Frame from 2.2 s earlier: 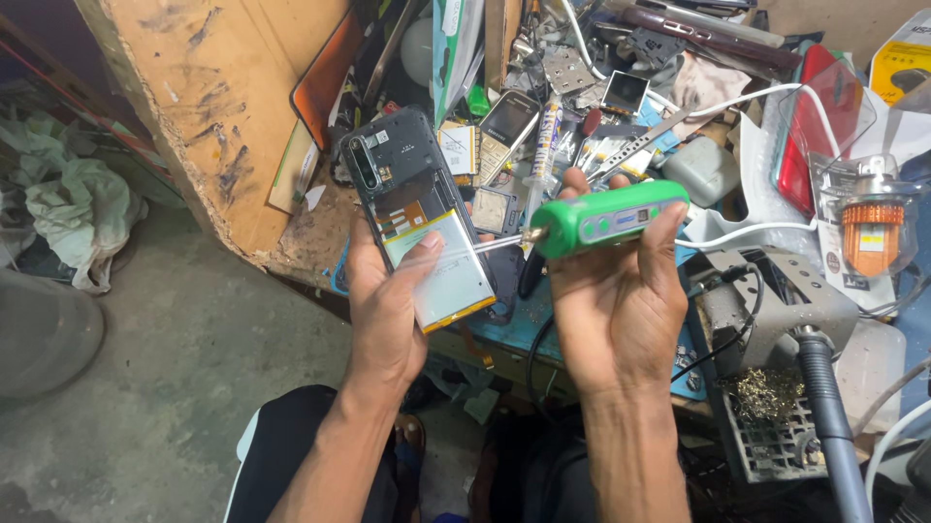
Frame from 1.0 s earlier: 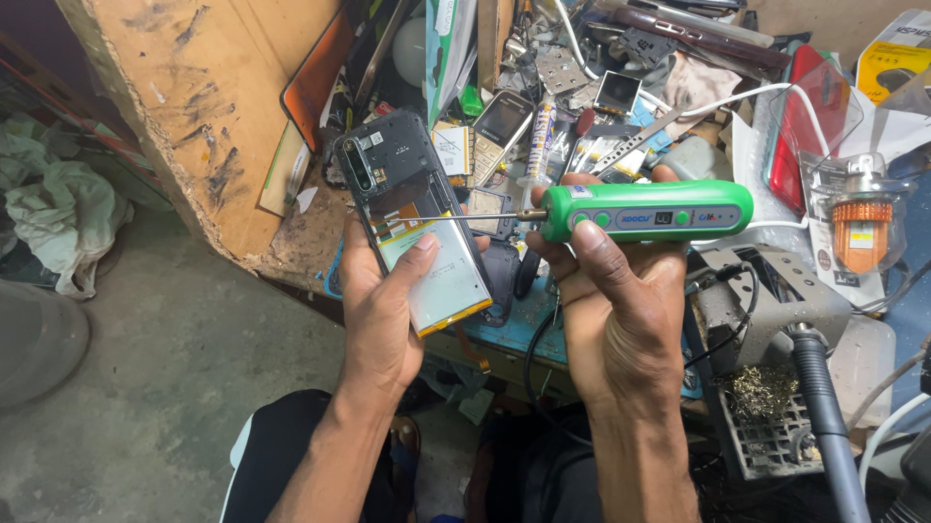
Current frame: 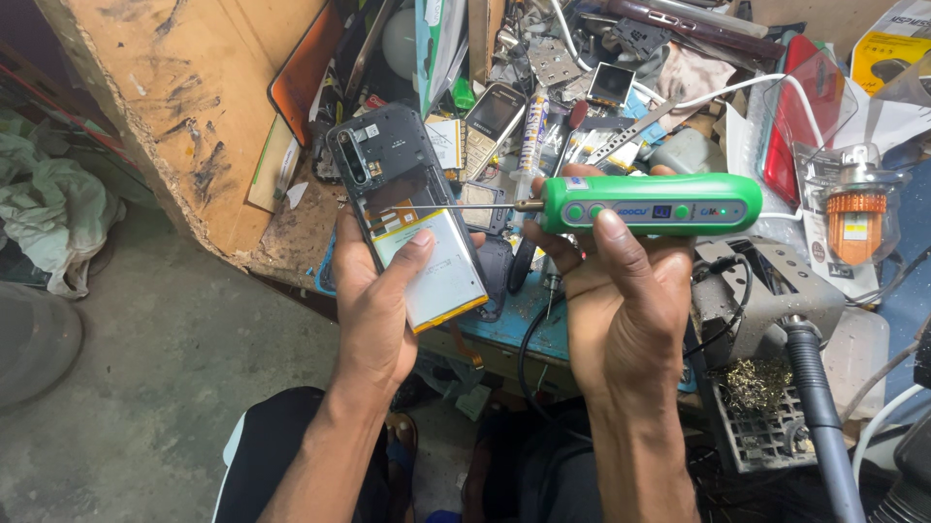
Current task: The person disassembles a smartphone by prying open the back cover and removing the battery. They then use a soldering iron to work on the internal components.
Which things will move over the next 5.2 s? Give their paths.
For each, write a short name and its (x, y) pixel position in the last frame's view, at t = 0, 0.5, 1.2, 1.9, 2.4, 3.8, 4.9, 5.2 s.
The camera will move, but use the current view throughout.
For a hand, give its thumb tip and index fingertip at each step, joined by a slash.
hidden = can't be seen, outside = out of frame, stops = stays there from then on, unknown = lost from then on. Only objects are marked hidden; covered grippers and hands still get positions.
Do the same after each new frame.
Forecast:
green electric tool with metal tip: (647, 205) (663, 214) (663, 214) (663, 217) (669, 215) (669, 216) (681, 216) (632, 219)
right hand: (608, 219)/(651, 157) (576, 226)/(655, 153) (581, 230)/(659, 168) (577, 226)/(644, 167) (586, 228)/(656, 167) (559, 228)/(679, 172) (592, 226)/(708, 169) (539, 238)/(651, 167)

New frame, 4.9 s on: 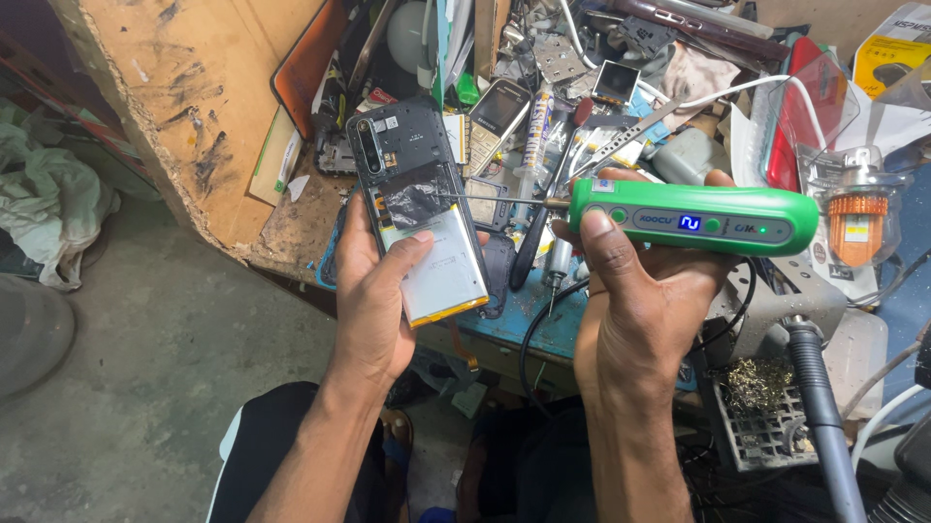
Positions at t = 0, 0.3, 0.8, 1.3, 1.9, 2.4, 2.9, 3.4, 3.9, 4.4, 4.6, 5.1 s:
black smartphone with open back: (416, 208) (416, 207) (415, 209) (415, 209) (415, 209) (398, 195) (398, 183) (412, 187) (392, 173) (407, 187) (405, 189) (375, 173)
green electric tool with metal tip: (688, 215) (639, 217) (687, 219) (688, 219) (682, 220) (612, 222) (648, 222) (670, 219) (673, 222) (700, 222) (728, 229) (680, 214)
white phone battery with yellow edges: (433, 266) (433, 265) (434, 265) (434, 266) (434, 266) (412, 253) (408, 246) (423, 248) (414, 238) (419, 249) (418, 249) (388, 231)
left hand: (431, 240)/(414, 180) (429, 236)/(413, 178) (429, 240)/(413, 179) (429, 240)/(413, 181) (430, 240)/(414, 183) (406, 224)/(359, 145) (414, 221)/(358, 129) (420, 225)/(350, 139) (409, 210)/(328, 143) (416, 220)/(377, 139) (419, 219)/(363, 126) (373, 207)/(317, 123)
right hand: (600, 223)/(715, 169) (547, 234)/(659, 165) (601, 223)/(726, 173) (603, 225)/(721, 176) (600, 224)/(713, 170) (516, 238)/(625, 167) (540, 235)/(662, 189) (558, 232)/(683, 180) (559, 233)/(690, 176) (574, 226)/(715, 183) (587, 232)/(765, 182) (559, 229)/(707, 159)

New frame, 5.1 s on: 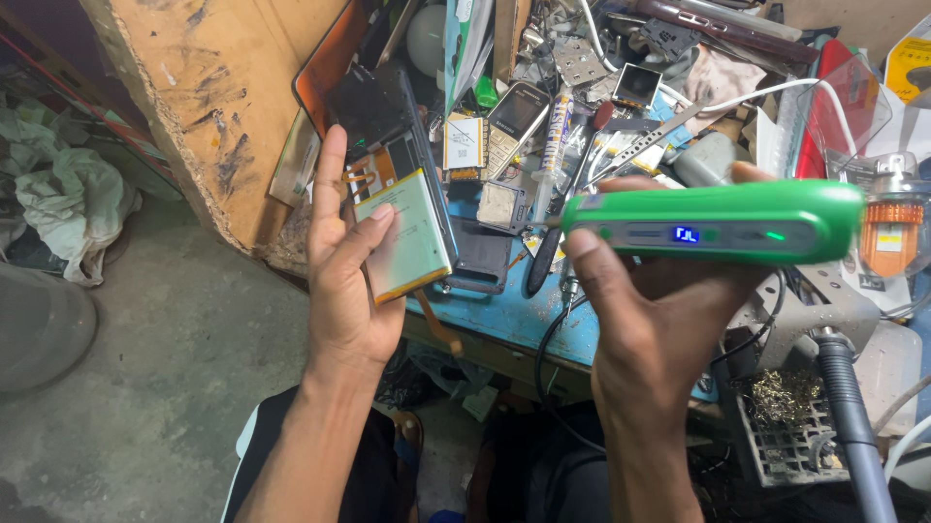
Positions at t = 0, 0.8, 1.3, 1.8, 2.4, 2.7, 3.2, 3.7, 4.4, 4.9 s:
black smartphone with open back: (393, 177) (412, 186) (408, 192) (413, 185) (421, 179) (386, 173) (372, 179) (417, 197) (424, 196) (424, 211)
green electric tool with metal tip: (704, 224) (692, 232) (730, 241) (556, 241) (545, 249) (597, 246) (580, 246) (572, 241) (663, 222) (766, 248)
white phone battery with yellow edges: (404, 235) (425, 249) (420, 252) (435, 243) (446, 246) (471, 240) (486, 264) (499, 261) stops
left hand: (390, 211)/(337, 127) (419, 222)/(355, 120) (408, 211)/(395, 176) (416, 212)/(390, 134) (434, 214)/(397, 135) (385, 200)/(356, 134) (384, 216)/(338, 141) (430, 230)/(403, 157) (423, 210)/(418, 162) (412, 208)/(349, 145)
right hand: (578, 237)/(734, 167) (569, 239)/(713, 199) (588, 242)/(786, 179) (486, 267)/(540, 220) (479, 274)/(525, 239) (521, 261)/(575, 208) (518, 272)/(561, 223) (516, 263)/(570, 229) (628, 230)/(660, 174) (680, 269)/(773, 205)

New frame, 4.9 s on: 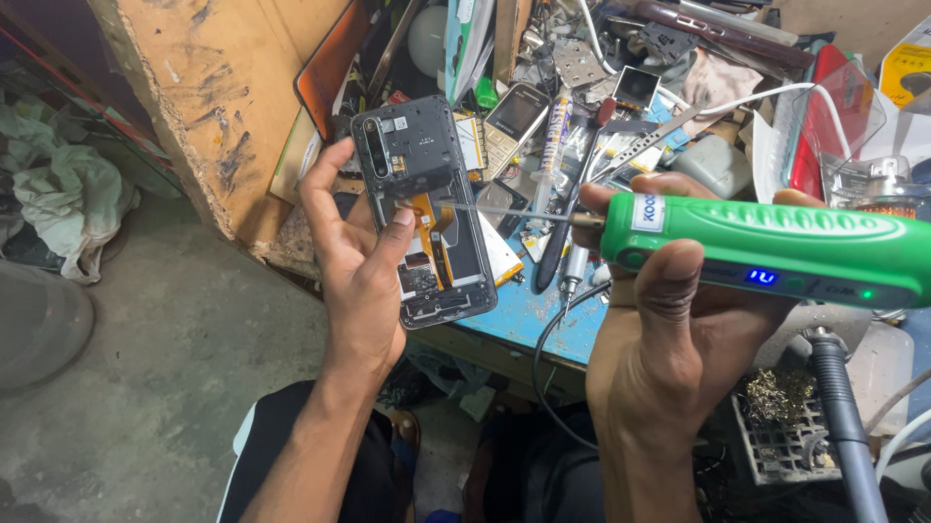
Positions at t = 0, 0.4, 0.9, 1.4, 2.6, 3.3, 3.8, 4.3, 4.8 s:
black smartphone with open back: (423, 211) (437, 235) (428, 243) (428, 244) (446, 270) stops
green electric tool with metal tip: (764, 250) (737, 243) (691, 245) (650, 237) (738, 257) stops
left hand: (412, 207)/(350, 145) (337, 194)/(385, 153) (434, 214)/(396, 143) (431, 219)/(433, 210) (457, 244)/(425, 165) stops
right hand: (679, 270)/(770, 208) (646, 242)/(727, 191) (614, 245)/(680, 193) (564, 243)/(593, 198) (623, 238)/(719, 204) (630, 236)/(710, 204) (629, 235)/(706, 203) (632, 234)/(709, 202) (628, 232)/(691, 196)

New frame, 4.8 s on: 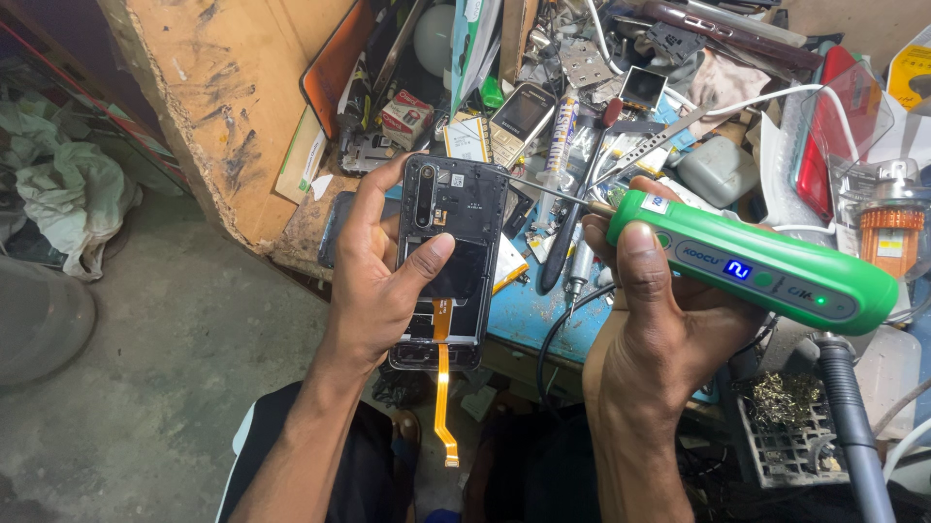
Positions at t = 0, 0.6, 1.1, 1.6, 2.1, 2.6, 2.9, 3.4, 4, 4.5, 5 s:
black smartphone with open back: (448, 261) (450, 263) (445, 265) (424, 262) (399, 262) stops
green electric tool with metal tip: (748, 260) (744, 260) (707, 292) (692, 267) (659, 265) (647, 246) (643, 241) stops
left hand: (456, 237)/(425, 161) (454, 238)/(421, 161) (454, 239)/(415, 148) (428, 233)/(399, 138) (409, 234)/(380, 144) (408, 233)/(381, 148) stops
right hand: (636, 229)/(700, 192) (636, 231)/(717, 196) (569, 250)/(675, 225) (600, 248)/(658, 210) (581, 249)/(625, 210) (563, 231)/(613, 198) (559, 223)/(607, 190) (565, 217)/(605, 191) (563, 217)/(592, 192) stops

